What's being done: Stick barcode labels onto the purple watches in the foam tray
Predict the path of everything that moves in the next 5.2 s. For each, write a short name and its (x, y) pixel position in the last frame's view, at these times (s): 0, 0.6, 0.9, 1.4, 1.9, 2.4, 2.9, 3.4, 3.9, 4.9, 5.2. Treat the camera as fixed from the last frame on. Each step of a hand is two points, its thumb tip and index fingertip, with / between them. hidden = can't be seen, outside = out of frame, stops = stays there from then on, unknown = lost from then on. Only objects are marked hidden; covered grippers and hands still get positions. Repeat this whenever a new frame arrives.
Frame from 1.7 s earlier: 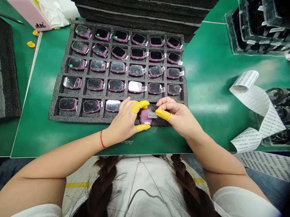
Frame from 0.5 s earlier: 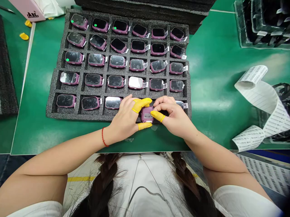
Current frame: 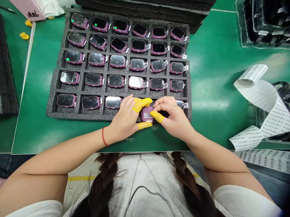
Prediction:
purple watch: (147, 115) (148, 116) (153, 111) (155, 109) (156, 105) stops
purple watch: (179, 105) (179, 105) (178, 105) (176, 106) (171, 111) (151, 115) (153, 117) (154, 118) (153, 118) (150, 120) (151, 120)
left hand: (151, 123)/(151, 103) (143, 123)/(154, 105) (156, 113)/(156, 106) (156, 105)/(160, 90) (157, 127)/(163, 110) (149, 120)/(147, 118) (150, 120)/(151, 118) (150, 120)/(151, 119) (150, 119)/(150, 118) (153, 126)/(156, 107) (153, 127)/(156, 107)
right hand: (152, 112)/(153, 116) (145, 112)/(151, 112) (160, 102)/(159, 108) (179, 110)/(175, 107) (172, 103)/(179, 101) (150, 119)/(155, 117) (156, 123)/(154, 126) (153, 122)/(153, 122) (159, 123)/(156, 126) (155, 118)/(157, 122) (155, 118)/(156, 122)

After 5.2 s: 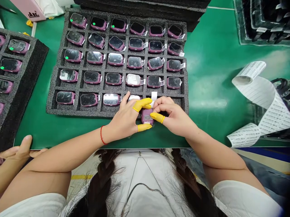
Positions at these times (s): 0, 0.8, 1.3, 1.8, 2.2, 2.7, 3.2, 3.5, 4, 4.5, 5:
purple watch: (147, 116) (147, 116) (147, 117) (156, 114) (175, 104) stops
purple watch: (154, 81) (154, 81) (154, 81) (154, 81) (155, 80) (156, 77) (146, 110) (146, 110) (146, 112) stops
left hand: (150, 123)/(152, 103) (151, 123)/(152, 104) (141, 124)/(150, 107) (162, 112)/(157, 106) (175, 93)/(173, 89) (155, 77)/(157, 72) (146, 114)/(149, 106) (149, 116)/(153, 108) (145, 116)/(146, 115) (146, 117)/(148, 116) (146, 117)/(148, 117)
right hand: (152, 115)/(153, 119) (153, 115)/(153, 117) (143, 117)/(150, 112) (206, 65)/(192, 80) (196, 69)/(188, 78) (182, 81)/(178, 86) (155, 110)/(157, 113) (149, 112)/(150, 107) (151, 122)/(148, 122) (149, 118)/(147, 117) (151, 115)/(149, 118)

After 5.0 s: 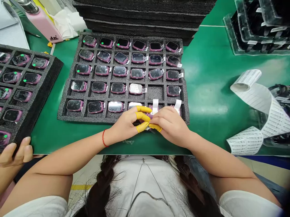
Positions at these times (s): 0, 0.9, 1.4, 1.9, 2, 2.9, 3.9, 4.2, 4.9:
purple watch: (149, 119) (149, 121) (148, 123) (148, 123) (148, 123) (149, 122) (155, 84) (157, 92) (156, 93)
small barcode label: (149, 127) (154, 115) (149, 124) (149, 125) (149, 124) (148, 124) hidden hidden hidden
left hand: (148, 123)/(149, 123) (148, 128)/(146, 127) (148, 130)/(152, 111) (149, 130)/(152, 112) (148, 130)/(152, 111) (150, 131)/(152, 112) (155, 83)/(158, 73) (151, 87)/(153, 86) (144, 113)/(148, 105)
right hand: (153, 121)/(151, 124) (156, 114)/(159, 117) (152, 121)/(154, 125) (153, 122)/(154, 126) (152, 122)/(154, 126) (145, 124)/(151, 117) (184, 88)/(178, 86) (178, 93)/(174, 88) (153, 119)/(151, 110)

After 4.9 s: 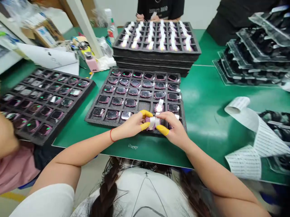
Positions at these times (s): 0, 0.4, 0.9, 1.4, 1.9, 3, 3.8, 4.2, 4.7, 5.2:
purple watch: (145, 105) (151, 129) (151, 126) (151, 127) (151, 128) (151, 130) stops
small barcode label: hidden hidden (153, 131) (153, 132) (152, 133) (159, 126) (158, 126) (153, 133) stops
left hand: (150, 122)/(153, 116) (152, 133)/(156, 126) (151, 130)/(152, 129) (152, 131)/(153, 130) (151, 130)/(153, 130) (149, 129)/(153, 133) (153, 141)/(153, 132) (154, 141)/(154, 124) stops
right hand: (156, 126)/(155, 119) (155, 126)/(153, 128) (153, 137)/(152, 130) (151, 136)/(153, 131) (154, 131)/(150, 130) (161, 123)/(164, 127) (160, 124)/(162, 127) (155, 130)/(157, 133) stops

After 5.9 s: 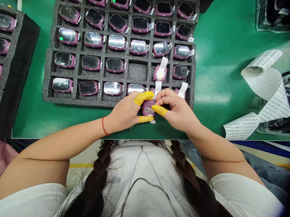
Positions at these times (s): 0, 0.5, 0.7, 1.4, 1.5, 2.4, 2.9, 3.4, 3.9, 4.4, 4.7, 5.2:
purple watch: (149, 108) (149, 108) (148, 108) (139, 86) (136, 72) (137, 69) stops
purple watch: (180, 72) (180, 72) (180, 72) (180, 72) (180, 72) (187, 56) (151, 100) (152, 103) (152, 102) (153, 102) (154, 102) (151, 105)
small barcode label: hidden hidden hidden hidden hidden hidden hidden (155, 111) (152, 113) (152, 112) (152, 112) (167, 97)
left hand: (152, 118)/(153, 96) (151, 118)/(152, 97) (150, 118)/(153, 96) (144, 89)/(147, 71) (142, 73)/(141, 53) (181, 60)/(190, 52) (151, 105)/(154, 95) (153, 108)/(155, 104) (151, 107)/(151, 104) (149, 106)/(150, 101) (149, 106)/(150, 102) (153, 115)/(151, 117)
right hand: (153, 107)/(155, 111) (146, 108)/(153, 101) (144, 104)/(155, 102) (199, 66)/(196, 71) (208, 60)/(203, 66) (210, 59)/(205, 60) (154, 99)/(154, 97) (158, 110)/(155, 113) (154, 109)/(154, 109) (157, 108)/(154, 110) (159, 106)/(153, 111) (171, 93)/(178, 99)

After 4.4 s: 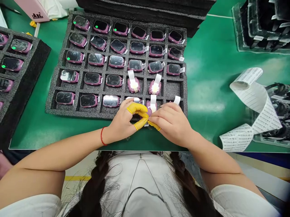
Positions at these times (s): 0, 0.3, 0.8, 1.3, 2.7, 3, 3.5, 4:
small barcode label: (147, 124) (147, 124) (161, 110) (158, 110) (147, 118) stops
left hand: (145, 118)/(146, 114) (145, 118)/(146, 114) (148, 127)/(146, 129) (149, 123)/(144, 121) (148, 124)/(150, 104) stops
right hand: (152, 120)/(149, 122) (153, 118)/(148, 123) (163, 107)/(170, 113) (160, 107)/(164, 112) (148, 114)/(151, 118) stops

